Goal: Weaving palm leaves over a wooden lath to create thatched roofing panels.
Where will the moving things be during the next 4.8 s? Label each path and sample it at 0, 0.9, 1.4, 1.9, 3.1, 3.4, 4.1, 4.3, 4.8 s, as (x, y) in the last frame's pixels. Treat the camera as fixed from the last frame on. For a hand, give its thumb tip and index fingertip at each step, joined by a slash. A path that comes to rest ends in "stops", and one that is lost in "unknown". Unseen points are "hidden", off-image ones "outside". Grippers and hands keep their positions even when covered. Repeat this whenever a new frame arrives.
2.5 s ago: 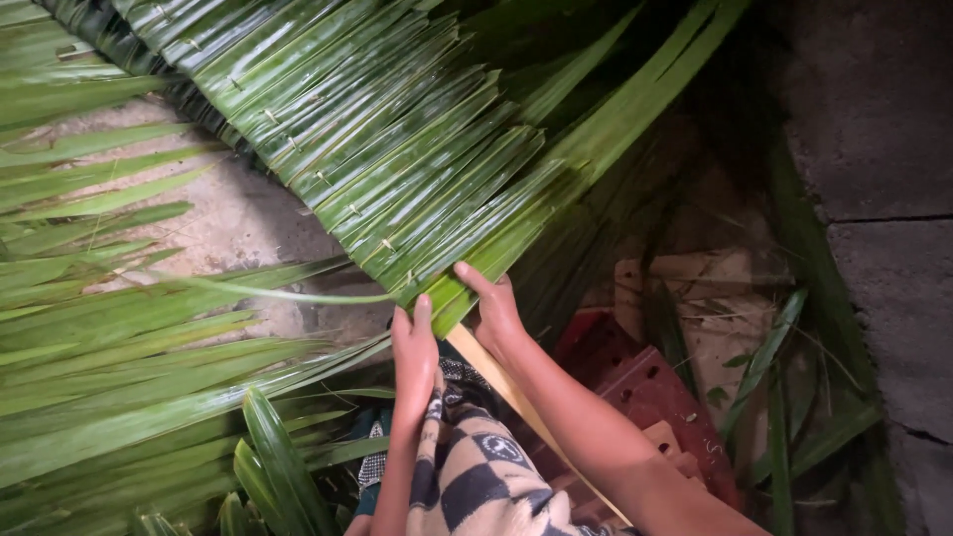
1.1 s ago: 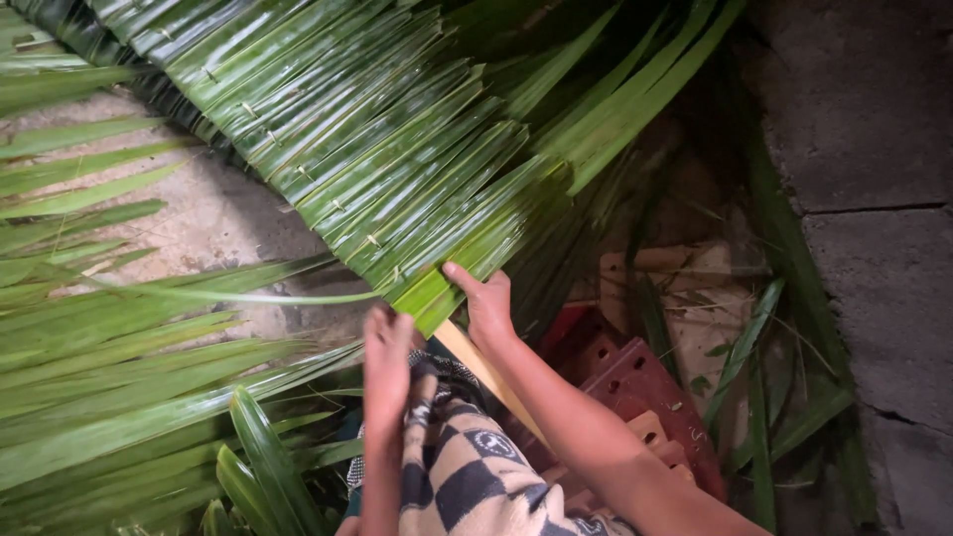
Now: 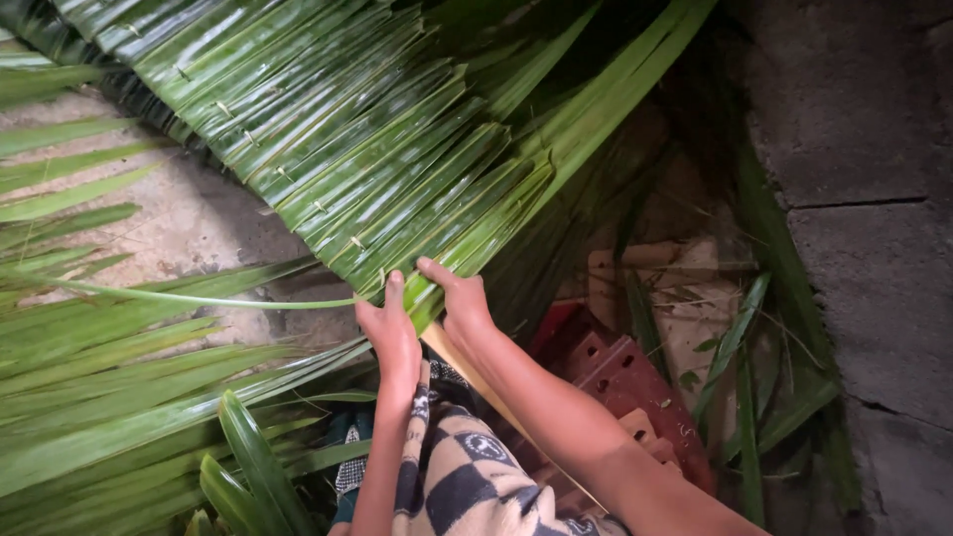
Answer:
palm thatch panel on wooden lath: (343, 134) (342, 127) (346, 129) (346, 115) (325, 80) (325, 97) (344, 100) (345, 101) (344, 112)
thin stitching strip: (238, 302) (232, 259) (309, 303) (309, 303) hidden hidden hidden (405, 324) (419, 317)
left hand: (394, 276)/(369, 267) (384, 278)/(363, 278) (224, 335)/(206, 276) unknown

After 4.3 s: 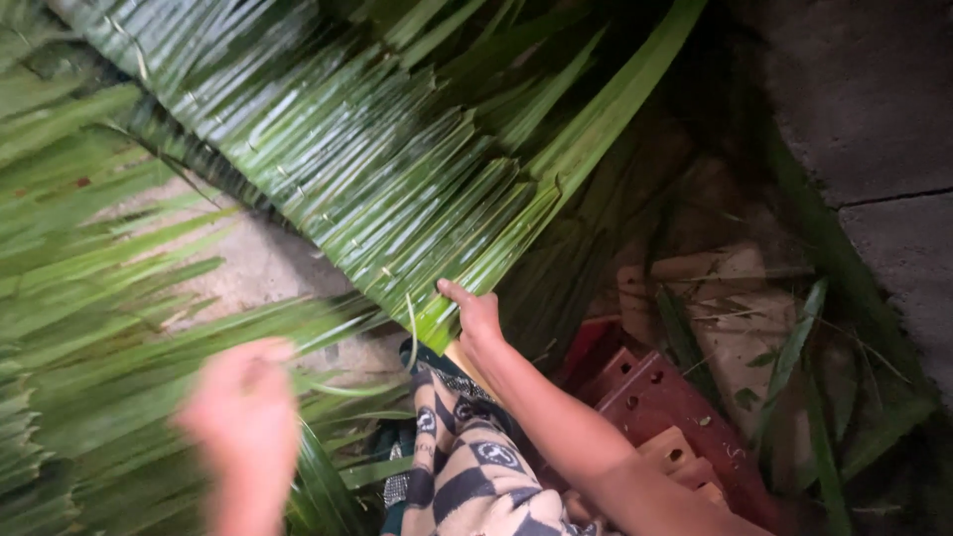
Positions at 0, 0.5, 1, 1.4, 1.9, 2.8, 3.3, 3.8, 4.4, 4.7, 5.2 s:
palm thatch panel on wooden lath: (350, 149) (350, 159) (343, 160) (367, 160) (377, 161) (374, 160) (387, 174) (376, 169) (369, 174) (367, 172) (360, 169)
thin stitching strip: (410, 342) (424, 336) (410, 335) (421, 338) (412, 348) (444, 302) stops
left hand: (279, 351)/(277, 351) (409, 310)/(406, 312) (401, 309)/(399, 310) (408, 312)/(411, 311) (416, 301)/(417, 298) (414, 289)/(415, 297) (413, 319)/(416, 307) (430, 320)/(432, 310) (429, 319)/(437, 311) (432, 312)/(440, 304) (425, 304)/(437, 297)

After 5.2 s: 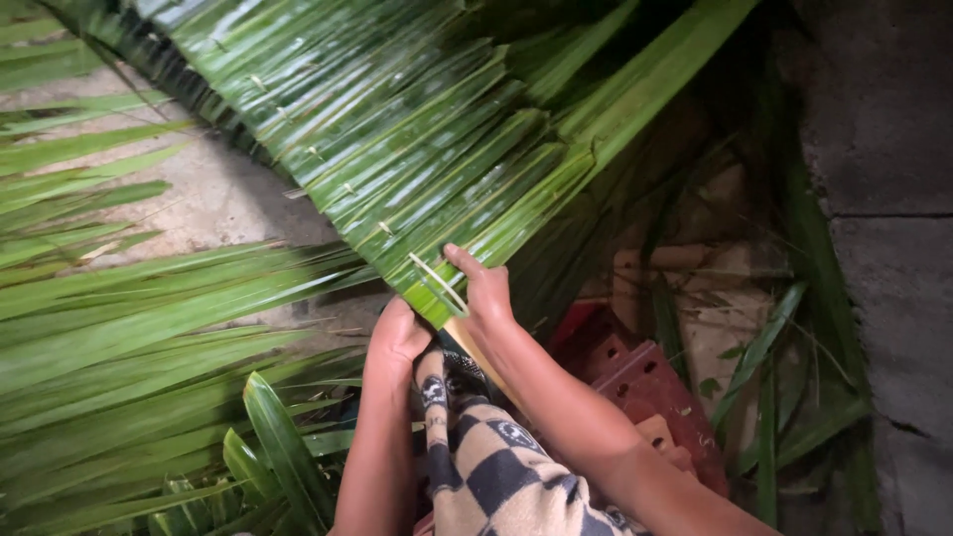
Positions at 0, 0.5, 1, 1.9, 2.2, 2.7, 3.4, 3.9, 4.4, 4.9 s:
palm thatch panel on wooden lath: (380, 119) (375, 122) (368, 134) (373, 136) (369, 139) (366, 140) (369, 135) (381, 131) (354, 56) (328, 17)
thin stitching strip: (439, 283) (441, 288) (445, 285) (449, 277) (443, 277) (441, 274) (441, 272) (447, 272) (426, 254) (449, 350)
left hand: (427, 280)/(439, 274) (427, 275)/(442, 271) (393, 328)/(407, 323) (414, 278)/(429, 276) (411, 264)/(429, 262) (412, 263)/(431, 260) (413, 259)/(433, 258) (407, 293)/(420, 282) (451, 290)/(448, 294) (505, 514)/outside
right hand: (447, 250)/(466, 259) (438, 251)/(462, 261) (432, 247)/(463, 258) (434, 248)/(448, 250) (429, 246)/(446, 251) (424, 243)/(446, 248) (433, 244)/(448, 244) (436, 247)/(452, 246) (445, 237)/(460, 237) (444, 234)/(445, 240)

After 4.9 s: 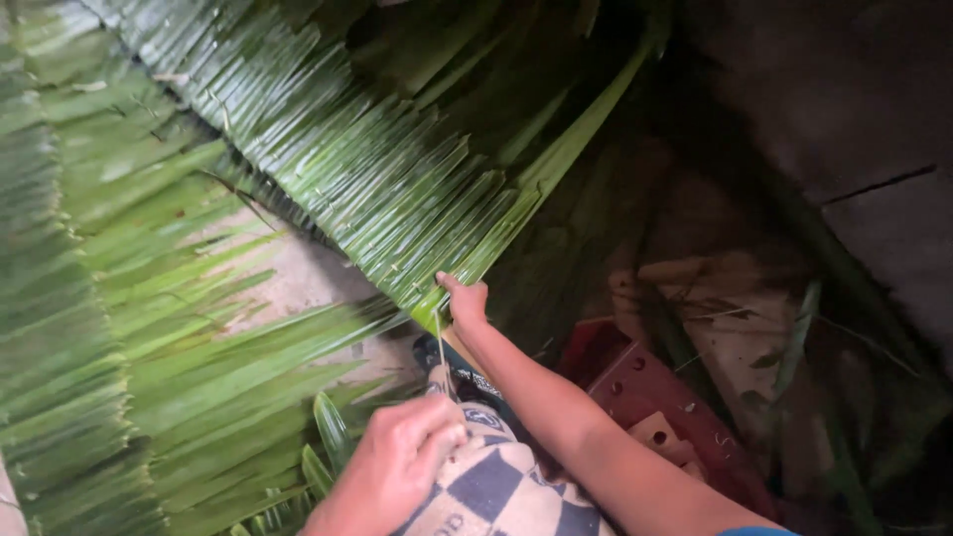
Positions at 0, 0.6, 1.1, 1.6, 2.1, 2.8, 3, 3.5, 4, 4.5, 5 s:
palm thatch panel on wooden lath: (343, 149) (335, 127) (356, 146) (343, 152) (330, 141) (323, 142) (336, 144) (349, 157) (343, 156) (312, 116) (312, 116)
thin stitching strip: (442, 354) (349, 260) (413, 273) (447, 326) (419, 305) (375, 274) (410, 278) (408, 294) (417, 282) (393, 292) (393, 292)
left hand: (456, 429)/(450, 449) (446, 320)/(439, 299) (440, 308)/(454, 334) (360, 368)/(313, 357) (349, 361)/(365, 325) (346, 267)/(341, 255) (401, 260)/(404, 256) (417, 259)/(419, 262) (419, 267)/(417, 272) (73, 504)/(12, 454) outside
right hand: (444, 278)/(447, 284) (440, 275)/(449, 288) (445, 292)/(454, 305) (447, 296)/(450, 314) (448, 290)/(439, 300) (449, 294)/(450, 296) (453, 293)/(454, 294) (456, 291)/(455, 295) (452, 291)/(454, 293) (477, 309)/(474, 316) (304, 518)/(297, 500)

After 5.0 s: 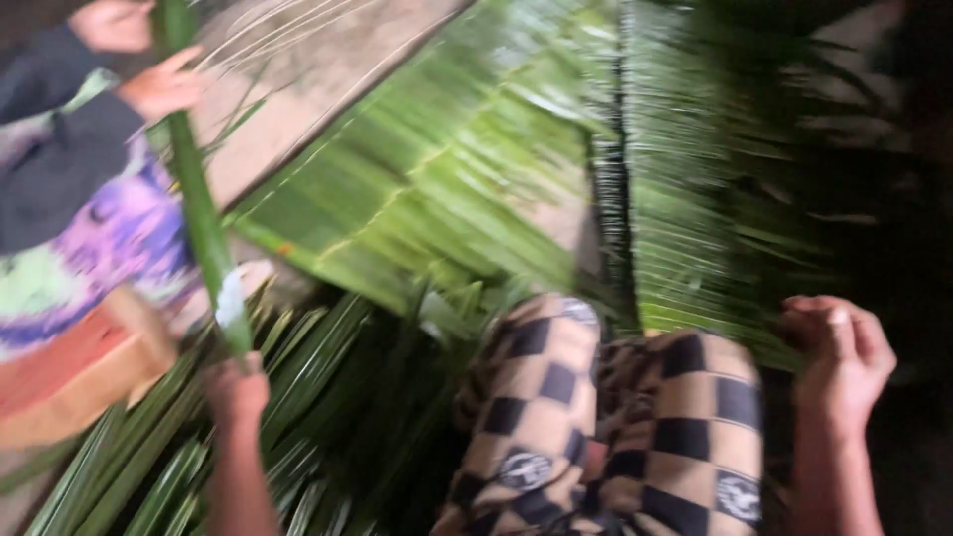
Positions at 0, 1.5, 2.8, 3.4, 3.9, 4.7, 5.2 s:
long green palm leaf: (201, 223) (7, 200) (510, 388) (558, 332) (559, 315) (604, 318) (605, 333)
long green palm leaf: hidden (181, 337) (196, 130) (319, 368) stops
left hand: (251, 361)/(241, 371) (172, 393)/(163, 384) (162, 378)/(153, 259) (500, 448)/(492, 379) (496, 409)/(514, 396) (535, 405)/(547, 368) (527, 400)/(520, 393)
right hand: (829, 314)/(814, 307) (636, 336)/(624, 321) (607, 219)/(592, 229) (580, 317)/(562, 268) (593, 374)/(573, 315) (609, 345)/(612, 319) (653, 336)/(646, 341)

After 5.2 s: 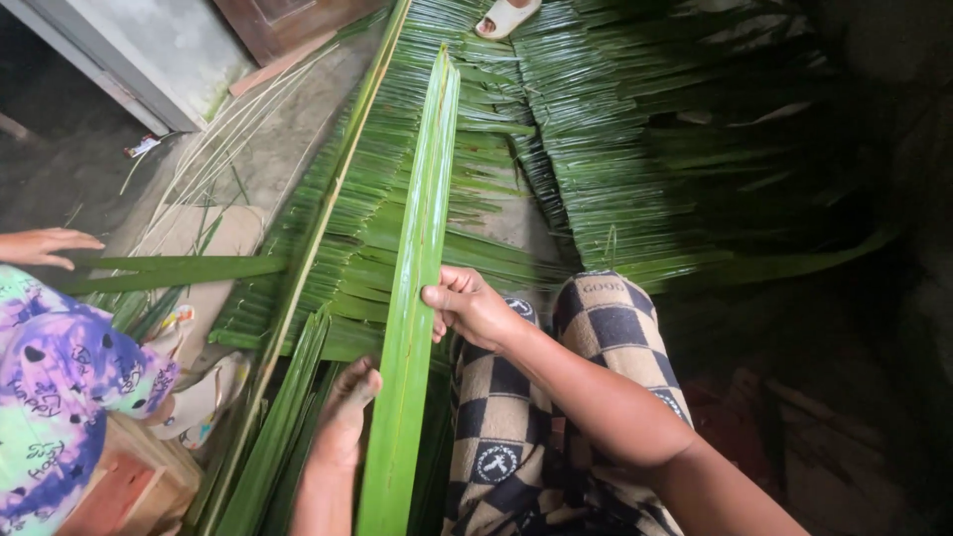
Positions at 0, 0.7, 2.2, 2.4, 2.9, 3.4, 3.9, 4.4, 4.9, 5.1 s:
long green palm leaf: (412, 305) (430, 278) (483, 247) (477, 262) (549, 351) (544, 359) (524, 374) (512, 372) (373, 419) (373, 421)
narrow dark green palm leaf: hidden hidden hidden hidden (377, 362) (338, 440) (180, 519) stops
broad green palm leaf: hidden hidden hidden hidden hidden hidden hidden outside (289, 398) (330, 390)
left hand: (379, 382)/(379, 378) (430, 381)/(419, 380) (477, 311)/(477, 302) (456, 309)/(461, 310) (459, 444)/(424, 400) outside/(297, 491) (428, 473)/(411, 461) (379, 485)/(372, 485) (281, 362)/(267, 360) (312, 374)/(302, 373)
right hand: (425, 295)/(424, 301) (438, 304)/(431, 278) (487, 277)/(470, 256) (482, 278)/(493, 277) (535, 364)/(537, 359) (539, 357)/(541, 350) (522, 371)/(522, 358) (507, 359)/(510, 349) (347, 398)/(347, 374) (333, 403)/(341, 389)

